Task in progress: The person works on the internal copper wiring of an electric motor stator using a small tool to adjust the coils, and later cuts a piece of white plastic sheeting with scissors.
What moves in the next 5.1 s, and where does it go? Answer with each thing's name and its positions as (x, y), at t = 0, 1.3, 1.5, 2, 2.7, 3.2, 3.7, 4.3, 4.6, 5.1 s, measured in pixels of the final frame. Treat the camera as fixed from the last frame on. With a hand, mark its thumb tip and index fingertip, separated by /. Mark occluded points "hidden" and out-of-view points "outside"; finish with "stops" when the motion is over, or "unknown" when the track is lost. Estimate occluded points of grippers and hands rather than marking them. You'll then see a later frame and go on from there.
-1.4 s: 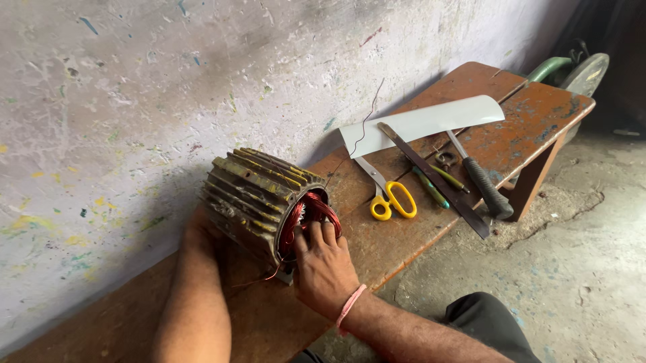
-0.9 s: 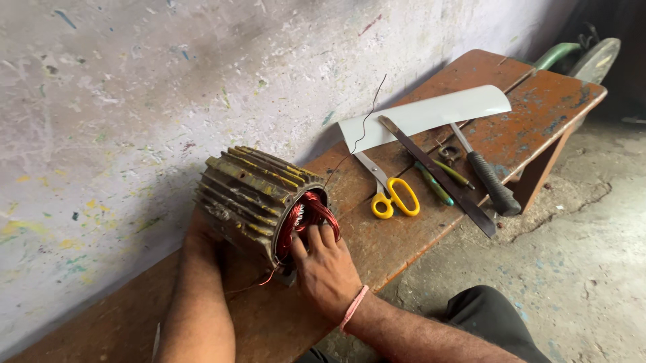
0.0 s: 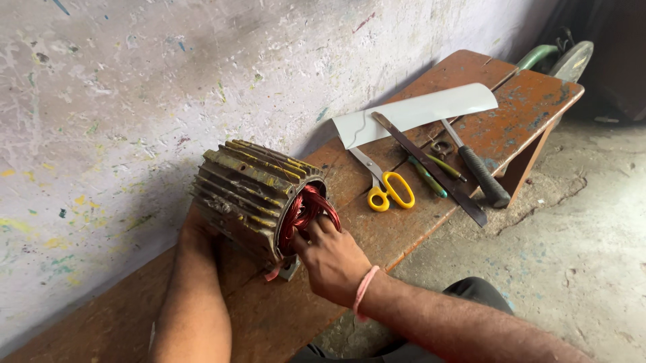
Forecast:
right hand: (319, 265)/(302, 236) (300, 274)/(291, 233) (293, 282)/(298, 243) (306, 260)/(304, 239) (309, 268)/(295, 241) (302, 266)/(293, 230) (293, 260)/(303, 256) (273, 264)/(281, 226) (265, 270)/(287, 232) (271, 267)/(293, 237)

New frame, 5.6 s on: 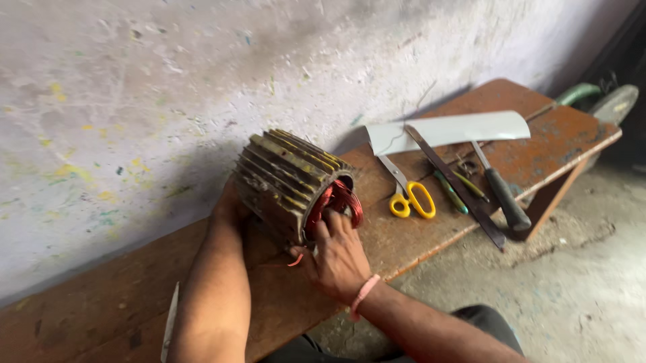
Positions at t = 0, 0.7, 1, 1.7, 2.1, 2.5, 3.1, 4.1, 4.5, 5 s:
finned motor stator with copper coils: (294, 190) (285, 184) (310, 176) (329, 174) (320, 188) (318, 187) (306, 184) (301, 181) (310, 179) (307, 182)
long dark flat metal blade: (456, 186) (456, 186) (456, 186) (456, 186) (456, 186) (456, 186) (456, 186) (456, 186) (456, 186) (442, 157)
left hand: (247, 170)/(257, 164) (227, 181)/(242, 186) (388, 222)/(317, 211) (280, 135)/(278, 134) (270, 154)/(287, 158) (258, 159)/(254, 163) (252, 155)/(258, 161) (278, 120)/(284, 129) (278, 121)/(285, 129) (210, 144)/(215, 146)
right hand: (298, 249)/(317, 222) (291, 185)/(331, 169) (328, 119)/(324, 124) (376, 168)/(370, 153) (376, 167)/(354, 154) (393, 178)/(389, 166) (358, 214)/(345, 215) (351, 223)/(367, 226) (335, 235)/(334, 225) (444, 172)/(449, 167)

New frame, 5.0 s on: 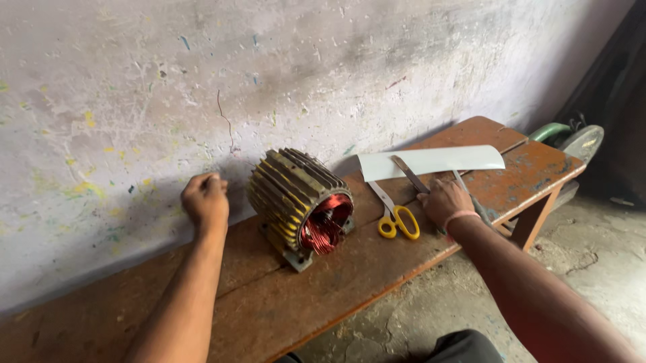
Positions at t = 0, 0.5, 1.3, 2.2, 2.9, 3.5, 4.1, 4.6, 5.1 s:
long dark flat metal blade: (420, 187) (427, 256) (410, 278) (444, 302) (406, 274) (340, 237) (475, 317) (322, 216) (427, 293)
left hand: (215, 174)/(219, 175) (338, 294)/(313, 258) (341, 253)/(339, 243) (338, 240)/(341, 236) (343, 249)/(344, 259) (344, 249)/(349, 242) (336, 242)/(341, 248) (341, 253)/(338, 246) (347, 250)/(349, 256)
right hand: (418, 198)/(423, 194) (417, 244)/(399, 212) (330, 257)/(331, 247) (391, 278)/(357, 238) (334, 249)/(336, 240) (368, 276)/(345, 240) (388, 262)/(353, 233) (336, 256)/(325, 221) (341, 261)/(336, 230)

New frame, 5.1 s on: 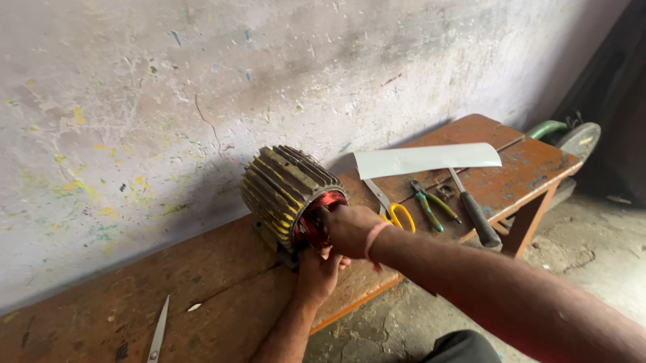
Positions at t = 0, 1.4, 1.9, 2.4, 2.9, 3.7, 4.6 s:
long dark flat metal blade: (426, 288) (344, 234) (455, 292) (447, 292) (400, 266) (334, 230) (337, 224)
left hand: (346, 244)/(348, 251) (333, 228)/(341, 229) (340, 230)/(334, 221) (342, 230)/(340, 230) (348, 252)/(339, 250) (336, 240)/(342, 241) (342, 229)/(347, 245)
right hand: (340, 255)/(335, 224) (387, 263)/(354, 231) (381, 249)/(351, 212) (380, 248)/(350, 219) (337, 250)/(336, 245) (377, 270)/(347, 231) (375, 263)/(350, 229)

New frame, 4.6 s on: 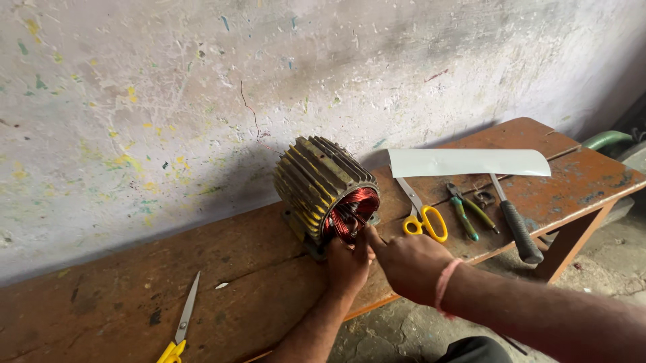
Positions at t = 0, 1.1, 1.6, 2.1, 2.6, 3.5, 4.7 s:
long dark flat metal blade: (361, 221) outside (354, 220) (359, 225) (363, 229) (346, 208) (364, 229)
left hand: (365, 226)/(368, 242) (371, 246)/(367, 256) (376, 252)/(369, 250) (369, 252)/(364, 244) (378, 247)/(360, 225) (368, 251)/(357, 233) (368, 235)/(371, 234)
right hand: (398, 264)/(373, 226) (389, 276)/(368, 238) (396, 255)/(363, 224) (355, 250)/(356, 241) (406, 279)/(382, 242) (382, 236)/(352, 208) (412, 273)/(381, 233)

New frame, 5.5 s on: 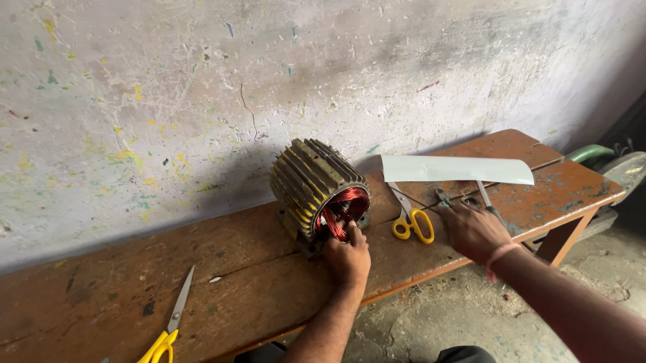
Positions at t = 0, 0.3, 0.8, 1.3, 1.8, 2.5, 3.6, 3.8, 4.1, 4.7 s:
long dark flat metal blade: (429, 208) (461, 228) stops
left hand: (353, 223)/(354, 222) (354, 225)/(354, 223) (354, 245)/(351, 241) (350, 167)/(340, 145) (361, 188)/(347, 162) stops
right hand: (443, 218)/(439, 210) (367, 238)/(354, 220) (356, 245)/(345, 224) (351, 237)/(346, 223) (351, 233)/(348, 220) (350, 235)/(344, 220) (345, 236)/(343, 215) (348, 235)/(342, 216) (358, 238)/(353, 224) (349, 233)/(349, 223)

